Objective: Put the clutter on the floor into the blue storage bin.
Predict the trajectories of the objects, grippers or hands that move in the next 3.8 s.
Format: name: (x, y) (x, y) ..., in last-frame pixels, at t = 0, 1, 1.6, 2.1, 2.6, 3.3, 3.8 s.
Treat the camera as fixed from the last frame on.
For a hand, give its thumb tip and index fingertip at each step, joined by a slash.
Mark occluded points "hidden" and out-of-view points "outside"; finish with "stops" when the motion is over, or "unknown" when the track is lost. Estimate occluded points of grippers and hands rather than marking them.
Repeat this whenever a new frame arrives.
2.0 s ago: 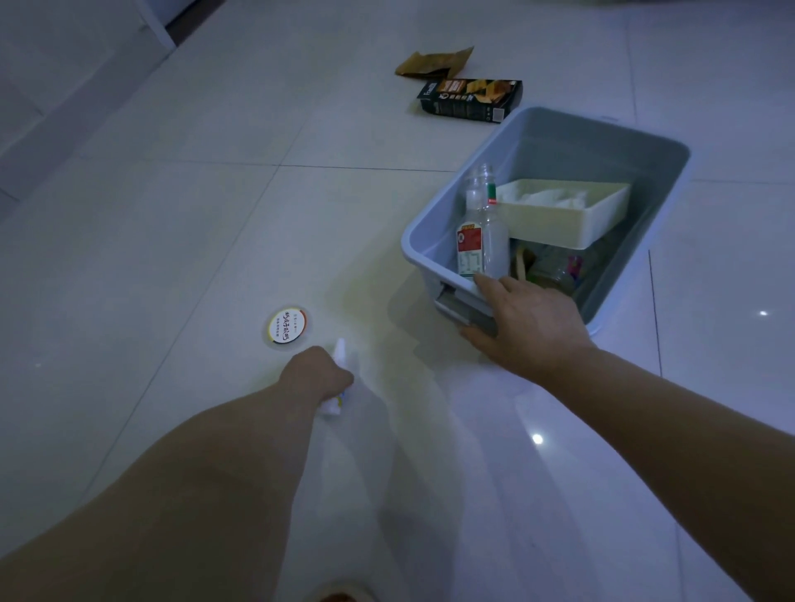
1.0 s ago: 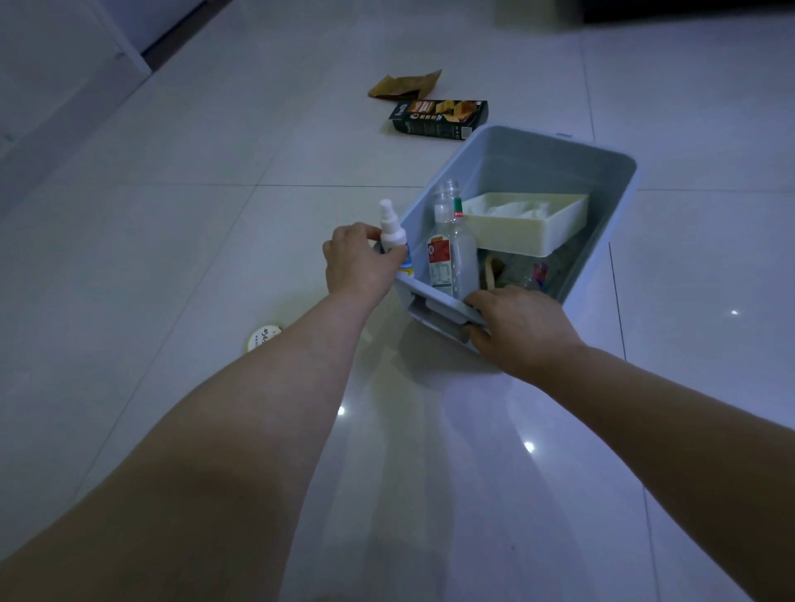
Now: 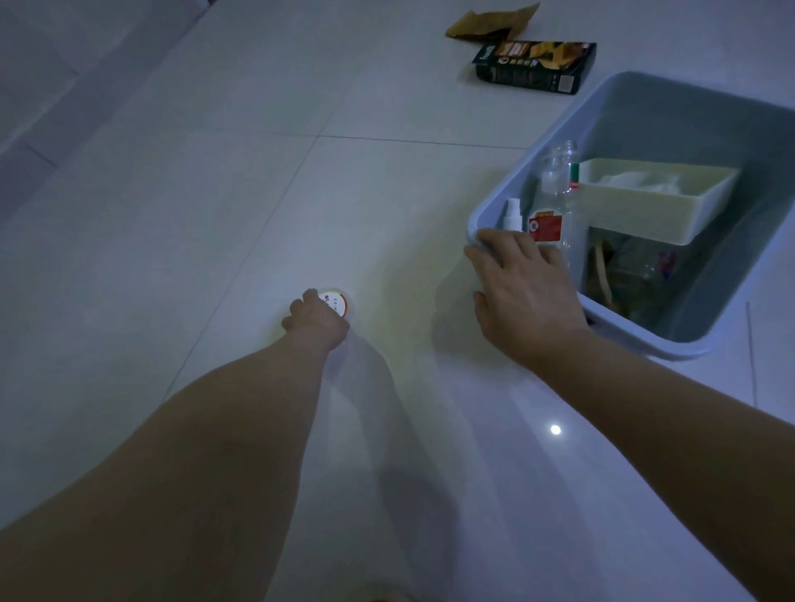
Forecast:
blue storage bin: (640, 211) (640, 211) (650, 224) (634, 222) (676, 145) outside outside
small round container with white lid: (330, 305) (374, 289) (599, 182) hidden hidden hidden hidden
left hand: (343, 320)/(309, 293) (399, 302)/(346, 281) (629, 201)/(548, 135) (532, 213)/(486, 187) (586, 151)/(540, 129) (693, 34)/(639, 9) outside
right hand: (485, 285)/(475, 245) (508, 295)/(496, 241) (690, 307)/(668, 295) (612, 327)/(644, 263) (654, 238)/(643, 188) (780, 54)/(762, 6) outside

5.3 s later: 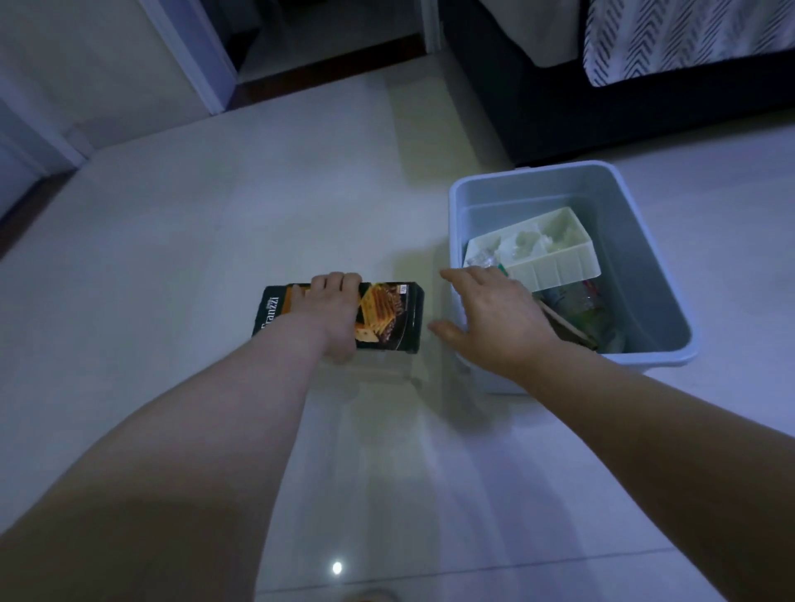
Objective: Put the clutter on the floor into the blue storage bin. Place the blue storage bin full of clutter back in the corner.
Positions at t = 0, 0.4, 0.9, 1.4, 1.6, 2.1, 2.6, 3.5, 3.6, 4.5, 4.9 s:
blue storage bin: (569, 271) (569, 271) (569, 271) (569, 271) (569, 271) (569, 271) (569, 271) (569, 271) (569, 271) (554, 280) (555, 272)
dark Franzzi biscuit box: (342, 315) (373, 235) (553, 210) (530, 216) (533, 225) (533, 225) (533, 225) (555, 252) (583, 251) stops
yellow-brown snack pouch: (317, 325) (317, 325) (317, 325) (312, 318) (313, 321) (313, 319) (319, 305) (533, 165) (560, 194) (681, 268) (681, 268)
left hand: (343, 349)/(356, 278) (385, 268)/(421, 201) (495, 235)/(492, 160) (355, 316)/(333, 316) (319, 337)/(309, 341) (349, 353)/(318, 327) (323, 317)/(323, 319) (493, 205)/(502, 190) (512, 214)/(525, 205) (449, 257)/(446, 233) (462, 263)/(457, 262)
right hand: (429, 316)/(440, 257) (413, 312)/(453, 209) (563, 285)/(646, 223) (488, 249)/(504, 206) (417, 281)/(412, 254) (409, 310)/(404, 295) (407, 310)/(395, 298) (552, 267)/(581, 239) (620, 263)/(616, 245) (677, 328)/(680, 273) (674, 337)/(674, 303)

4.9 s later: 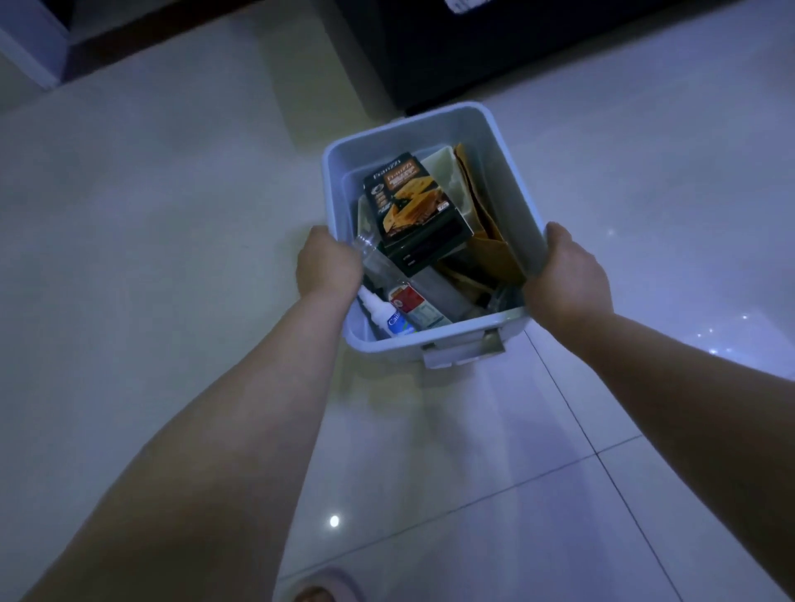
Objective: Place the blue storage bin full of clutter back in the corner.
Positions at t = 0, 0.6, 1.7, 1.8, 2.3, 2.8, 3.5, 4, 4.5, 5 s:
blue storage bin: (435, 233) (463, 291) hidden hidden hidden hidden hidden hidden hidden hidden
left hand: (339, 242)/(337, 240) (354, 329)/(344, 323) unknown
right hand: (545, 282)/(544, 247) (605, 354)/(605, 326) unknown

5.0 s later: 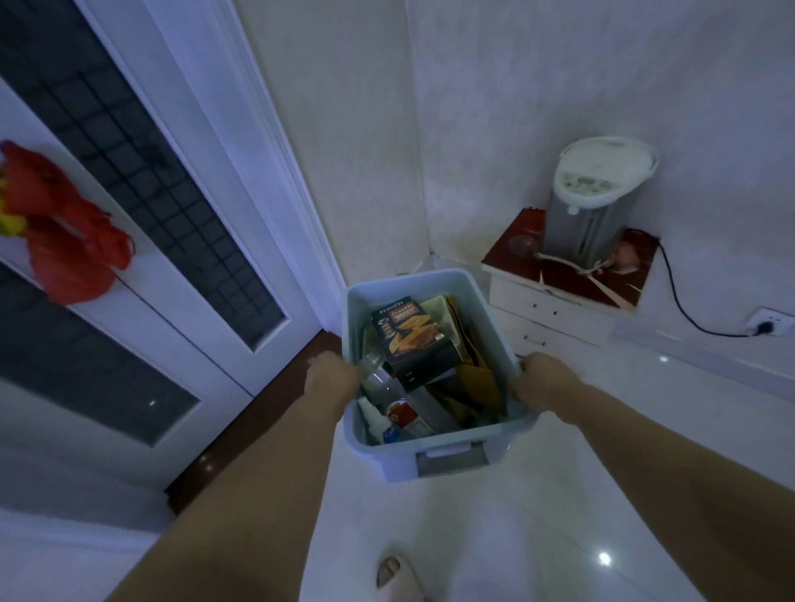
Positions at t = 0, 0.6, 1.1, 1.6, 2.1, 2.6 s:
blue storage bin: (434, 370) (392, 266) (392, 232) (413, 255) (430, 277) (431, 279)
left hand: (360, 371)/(353, 379) (335, 261)/(334, 262) (350, 221)/(348, 226) (383, 242)/(382, 243) (405, 271)/(402, 271) (408, 278)/(405, 275)
right hand: (518, 382)/(519, 380) (444, 283)/(450, 282) (428, 243)/(434, 249) (435, 270)/(436, 276) (446, 293)/(449, 297) (443, 294)/(450, 298)

